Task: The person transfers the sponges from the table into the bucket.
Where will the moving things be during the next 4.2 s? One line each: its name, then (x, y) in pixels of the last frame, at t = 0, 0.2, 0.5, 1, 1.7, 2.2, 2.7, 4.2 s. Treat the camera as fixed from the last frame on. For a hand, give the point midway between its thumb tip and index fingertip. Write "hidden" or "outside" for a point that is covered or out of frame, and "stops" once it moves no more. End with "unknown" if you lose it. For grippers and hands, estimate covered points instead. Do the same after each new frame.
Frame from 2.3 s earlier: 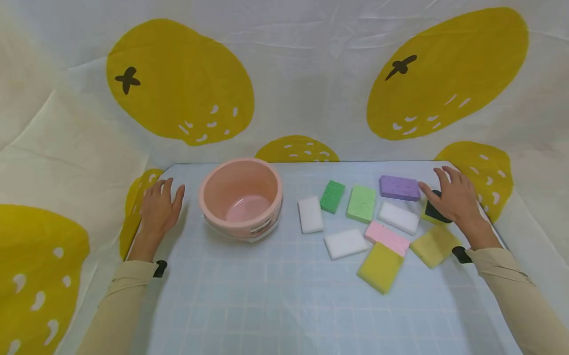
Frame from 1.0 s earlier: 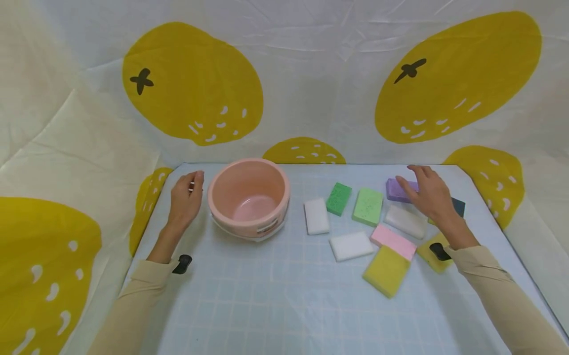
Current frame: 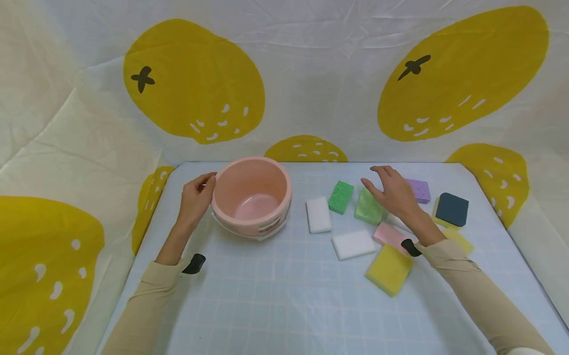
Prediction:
white rectangular sponge: (318, 214) (318, 214) (318, 214) (318, 214) (318, 214) (318, 215) (322, 204) (294, 167)
right hand: (369, 176) (362, 178) (351, 182) (335, 195) (321, 203) (321, 202) (327, 191) (299, 151)

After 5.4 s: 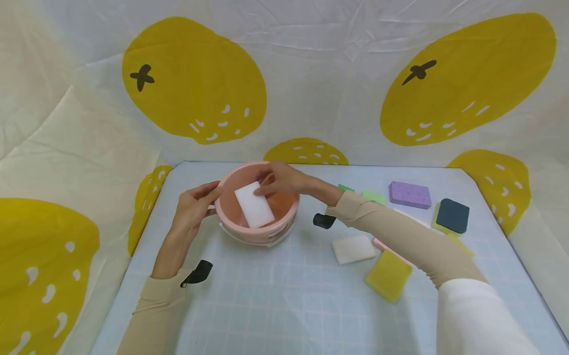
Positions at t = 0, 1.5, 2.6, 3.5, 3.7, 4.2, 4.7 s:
white rectangular sponge: (254, 205) (256, 217) (262, 219) stops
right hand: (251, 189) (256, 216) (258, 186) (294, 166) (304, 165) (326, 172) (338, 180)

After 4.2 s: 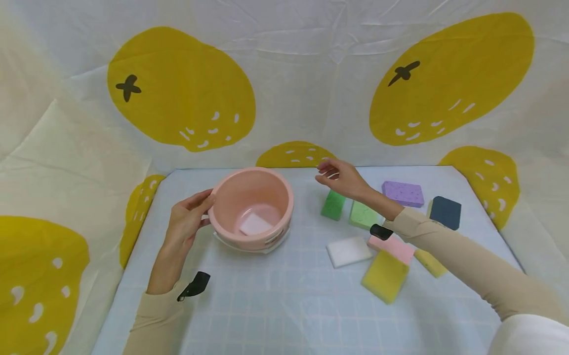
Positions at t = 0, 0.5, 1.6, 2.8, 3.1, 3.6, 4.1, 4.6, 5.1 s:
dark green sponge: (333, 204) (333, 204) (334, 202) (334, 197) (335, 191) (330, 180) (318, 170) (296, 169) (272, 179)
right hand: (317, 175) (330, 183) (339, 196) (342, 186) (342, 179) (337, 168) (326, 156) (303, 155) (276, 165)

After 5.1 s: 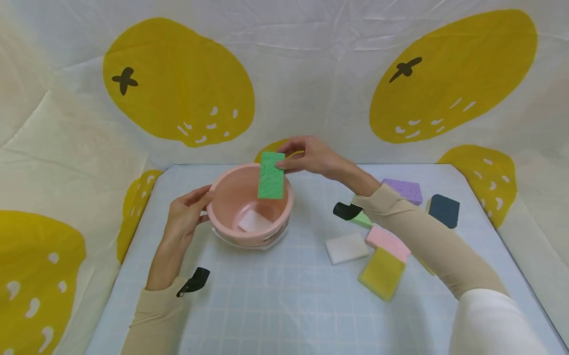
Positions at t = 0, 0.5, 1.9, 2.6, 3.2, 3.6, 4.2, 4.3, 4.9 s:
dark green sponge: (271, 176) (257, 193) (248, 219) (253, 218) stops
right hand: (275, 162) (259, 178) (243, 213) (244, 206) (250, 190) (258, 181) (283, 181) (288, 182) (313, 197)

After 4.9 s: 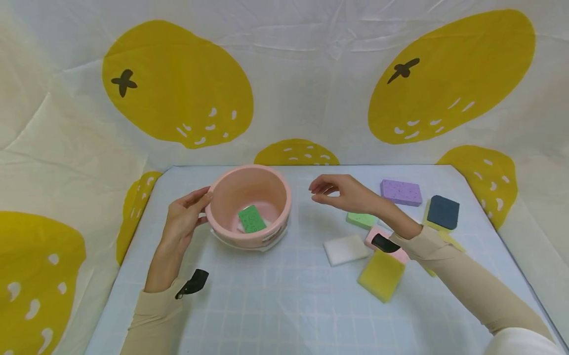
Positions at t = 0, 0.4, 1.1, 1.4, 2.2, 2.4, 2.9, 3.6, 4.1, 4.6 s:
white rectangular sponge: (346, 249) (346, 249) (346, 249) (346, 250) (343, 247) (340, 242) (333, 228) (314, 203) (294, 186) (273, 180)
right hand: (311, 198) (325, 219) (340, 243) (341, 248) (341, 241) (340, 235) (337, 221) (322, 196) (301, 178) (279, 173)

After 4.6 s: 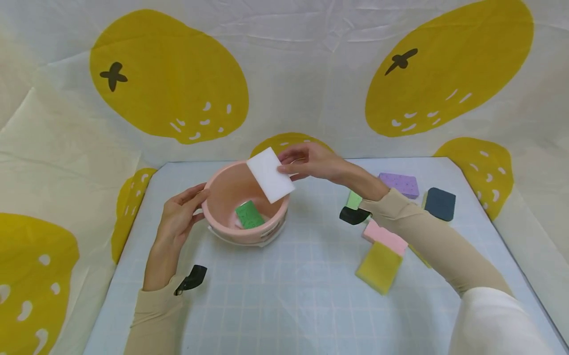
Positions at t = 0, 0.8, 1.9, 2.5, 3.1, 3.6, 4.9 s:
white rectangular sponge: (270, 175) (245, 192) (241, 214) stops
right hand: (276, 167) (248, 184) (242, 211) (243, 212) (241, 197) (254, 185) (309, 170)

